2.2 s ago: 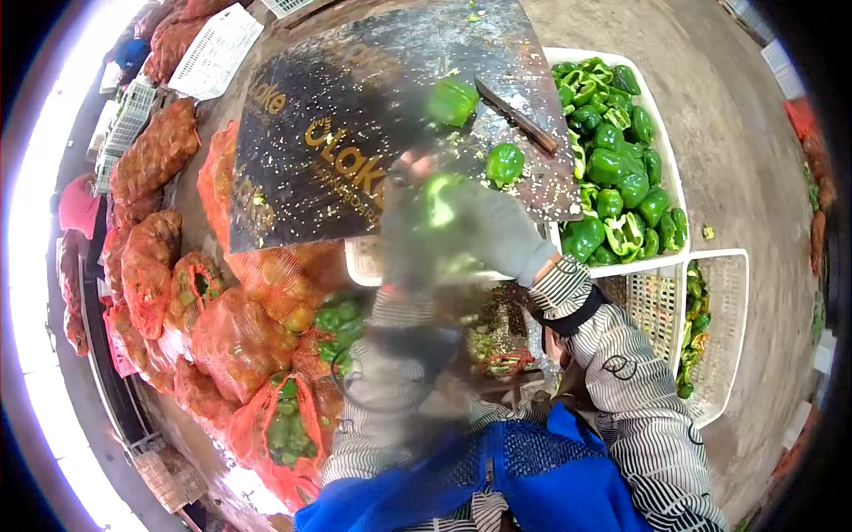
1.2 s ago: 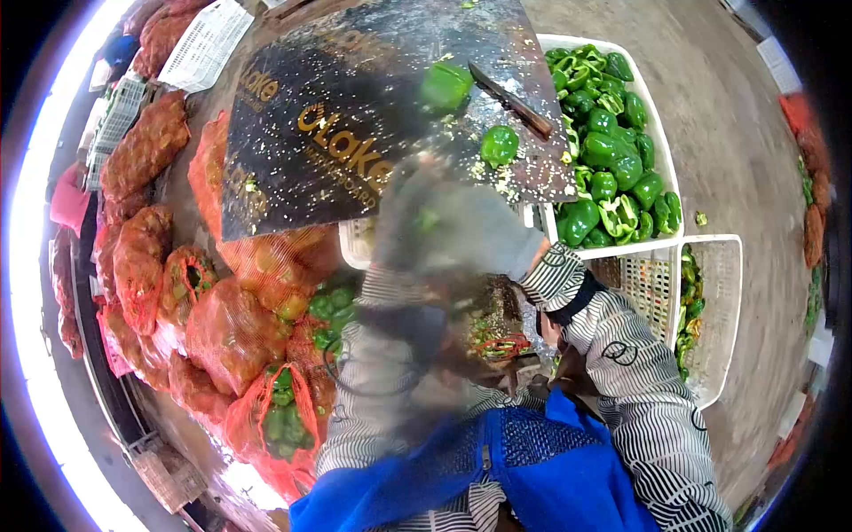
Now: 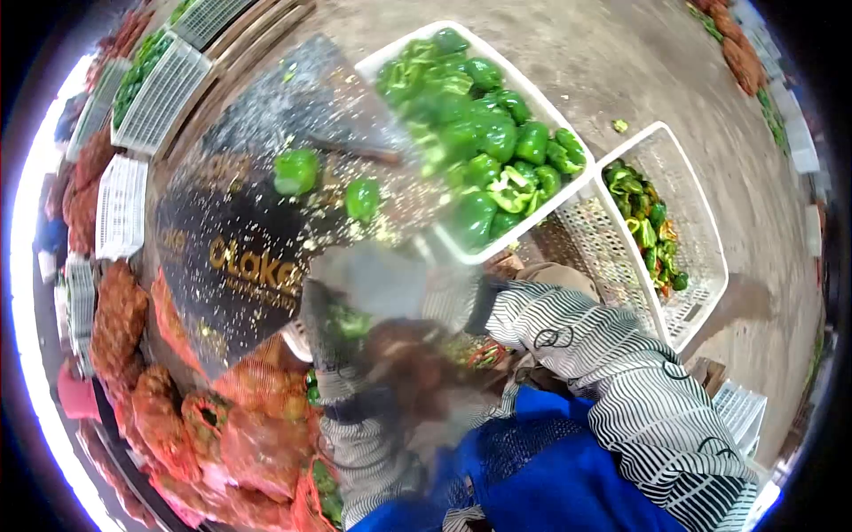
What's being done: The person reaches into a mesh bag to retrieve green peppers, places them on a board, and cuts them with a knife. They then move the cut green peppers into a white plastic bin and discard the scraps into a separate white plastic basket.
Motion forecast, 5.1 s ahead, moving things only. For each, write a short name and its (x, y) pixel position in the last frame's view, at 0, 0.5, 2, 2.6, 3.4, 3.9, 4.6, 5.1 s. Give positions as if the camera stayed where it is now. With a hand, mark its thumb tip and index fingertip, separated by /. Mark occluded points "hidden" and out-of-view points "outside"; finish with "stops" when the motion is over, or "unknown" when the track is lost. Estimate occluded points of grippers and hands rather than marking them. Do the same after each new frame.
green pepper half with pale core: (349, 323) (419, 154) hidden hidden hidden hidden hidden hidden
small green pepper half: (362, 198) hidden (314, 303) (385, 137) hidden hidden hidden hidden
large cut green pepper piece: (296, 172) (296, 172) (296, 172) (296, 172) (319, 241) (261, 285) (310, 308) (318, 298)
left hand: (308, 283)/(326, 268) (397, 188)/(374, 155) (279, 300)/(280, 281) (350, 194)/(322, 164) (342, 254)/(267, 222) (220, 323)/(216, 274) (304, 334)/(280, 273) (324, 302)/(319, 281)
right hand: (348, 279)/(330, 264) (423, 179)/(409, 154) (310, 282)/(301, 260) (373, 160)/(373, 117) (322, 231)/(305, 201) (335, 218)/(323, 195) (315, 343)/(295, 301) (318, 336)/(308, 306)

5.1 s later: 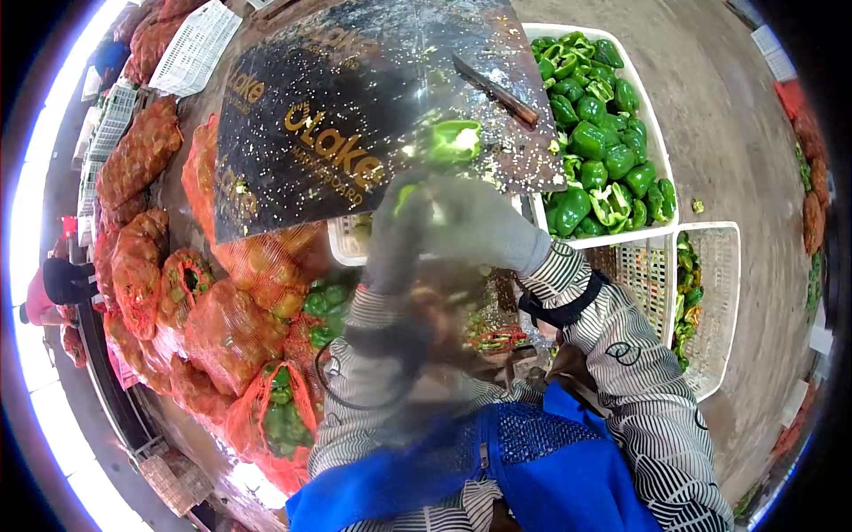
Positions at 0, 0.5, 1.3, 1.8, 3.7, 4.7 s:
large cut green pepper piece: (414, 202) (388, 212) (401, 210) (381, 206) hidden hidden
hollow green pepper half: (454, 141) (454, 141) (454, 141) (454, 141) (444, 197) hidden
left hand: (433, 207)/(433, 186) (391, 186)/(382, 174) (398, 174)/(392, 157) (400, 204)/(360, 151) (447, 211)/(447, 192) (454, 181)/(474, 152)
right hand: (427, 236)/(423, 202) (405, 244)/(398, 195) (420, 220)/(409, 211) (421, 232)/(414, 178) (430, 151)/(428, 150) (590, 106)/(594, 91)

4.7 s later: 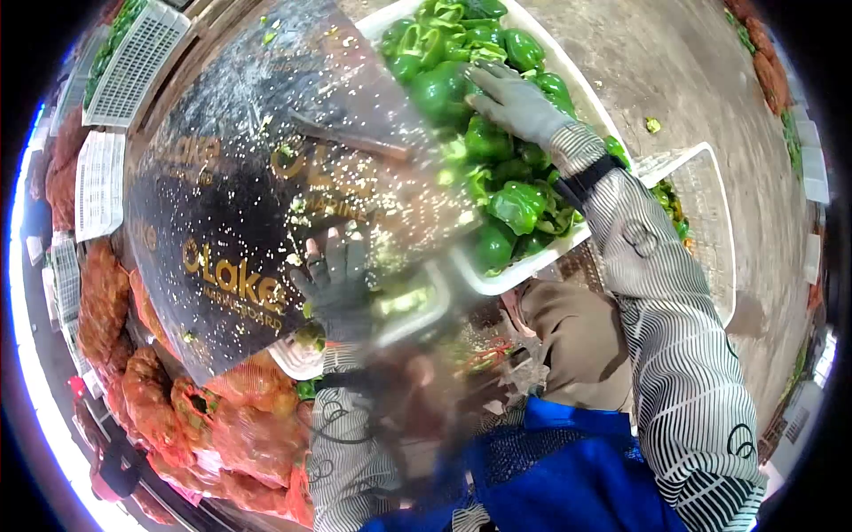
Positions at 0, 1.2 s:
left hand: (351, 271)/(355, 233) (396, 281)/(379, 258)
right hand: (472, 99)/(473, 71) (454, 99)/(442, 81)

